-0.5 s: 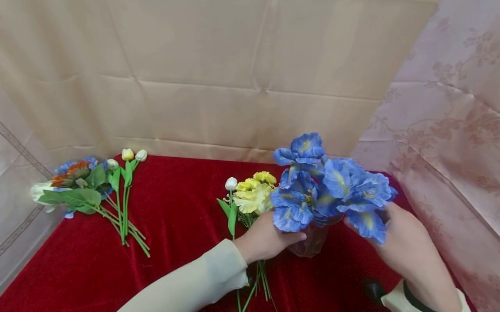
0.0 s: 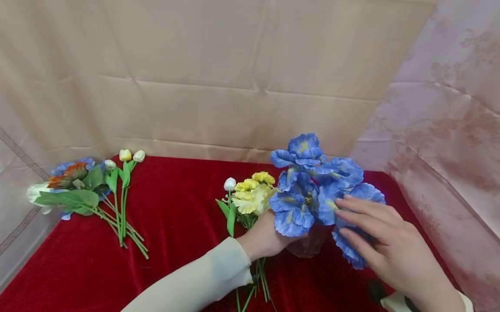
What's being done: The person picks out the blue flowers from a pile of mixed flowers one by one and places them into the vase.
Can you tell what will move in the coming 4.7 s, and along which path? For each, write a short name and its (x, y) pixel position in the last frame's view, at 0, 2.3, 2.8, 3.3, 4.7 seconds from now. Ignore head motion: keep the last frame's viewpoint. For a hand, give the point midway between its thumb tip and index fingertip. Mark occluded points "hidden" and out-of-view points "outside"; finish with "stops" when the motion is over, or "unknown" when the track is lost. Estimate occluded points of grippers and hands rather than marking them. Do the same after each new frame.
white tulip: (126, 185) (126, 185) (132, 187) hidden (234, 226)
left hand: (309, 218) (128, 180) (131, 203) unknown
right hand: (342, 224) (327, 213) (335, 223) (330, 216) (329, 214)

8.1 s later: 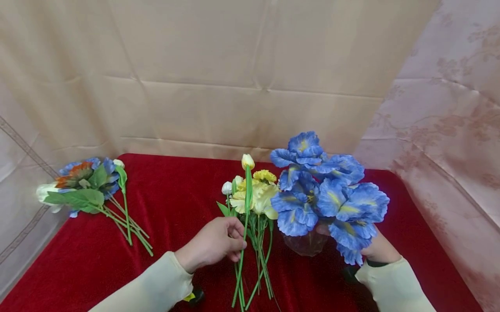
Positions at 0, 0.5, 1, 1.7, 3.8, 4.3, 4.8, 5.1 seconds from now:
white tulip: (124, 192) (124, 192) (124, 192) (124, 192) (187, 186) (237, 216) (236, 208) (236, 204)
left hand: (244, 241) (253, 249) (254, 259) (179, 185) (190, 202) (238, 235) (243, 226) (258, 243)

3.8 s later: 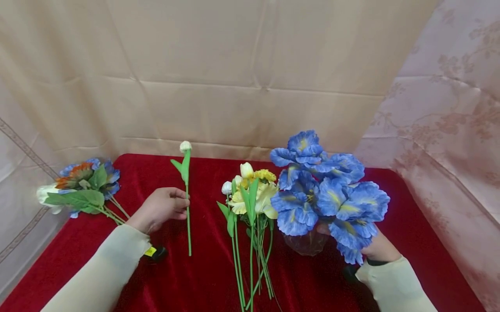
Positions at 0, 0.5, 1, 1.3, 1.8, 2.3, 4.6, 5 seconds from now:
yellow tulip: (252, 218) (252, 218) (252, 218) (252, 218) (248, 218) (240, 217) stops
white tulip: (187, 186) (237, 216) (236, 208) (236, 204) (236, 208) (236, 213) stops
white rose with leaves: (85, 201) (85, 201) (85, 201) (85, 201) (85, 201) (85, 201) (106, 194) (113, 183)
left hand: (190, 202) (238, 235) (243, 226) (258, 243) unknown
right hand: (329, 209) (335, 217) (334, 217) (331, 210) (333, 213) (336, 218) (341, 227) (325, 209)

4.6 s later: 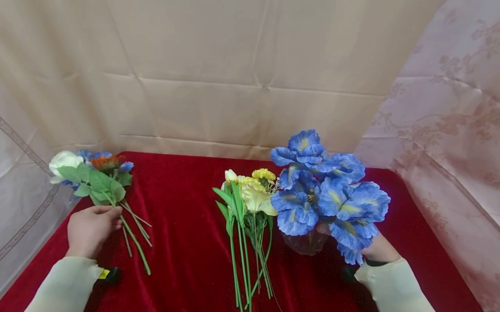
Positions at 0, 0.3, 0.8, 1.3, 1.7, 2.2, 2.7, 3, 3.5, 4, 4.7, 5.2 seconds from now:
white rose with leaves: (104, 192) (112, 181) (164, 178) (231, 193) (249, 208) (252, 209) (253, 211) (248, 208) stops
orange sunflower: (109, 170) (109, 170) (109, 170) (109, 170) (109, 170) (109, 170) (109, 170) (109, 170) (109, 170) (109, 170) (142, 195) (174, 185)
left hand: (121, 208) (130, 200) (170, 194) (233, 216) (253, 233) (257, 240) (256, 244) (254, 242) (174, 186) (121, 183) (144, 213) (178, 202)
right hand: (340, 227) (325, 209) (331, 210) unknown

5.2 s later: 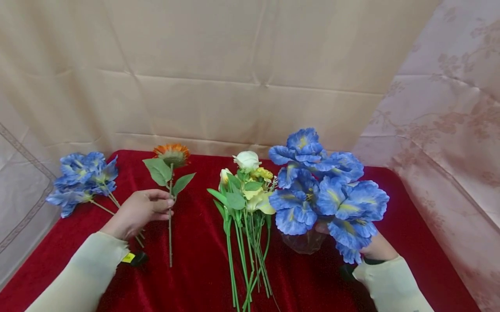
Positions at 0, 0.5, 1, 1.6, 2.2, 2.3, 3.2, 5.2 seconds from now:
orange sunflower: (171, 185) (245, 192) (261, 201) stops
left hand: (175, 201) (246, 217) (262, 229) (263, 269) (213, 202) (185, 187) unknown

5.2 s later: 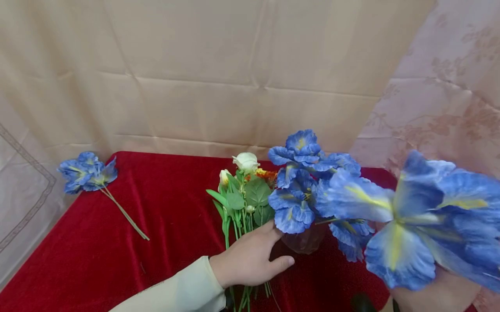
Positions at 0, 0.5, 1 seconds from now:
left hand: (296, 237) (297, 227) (301, 223)

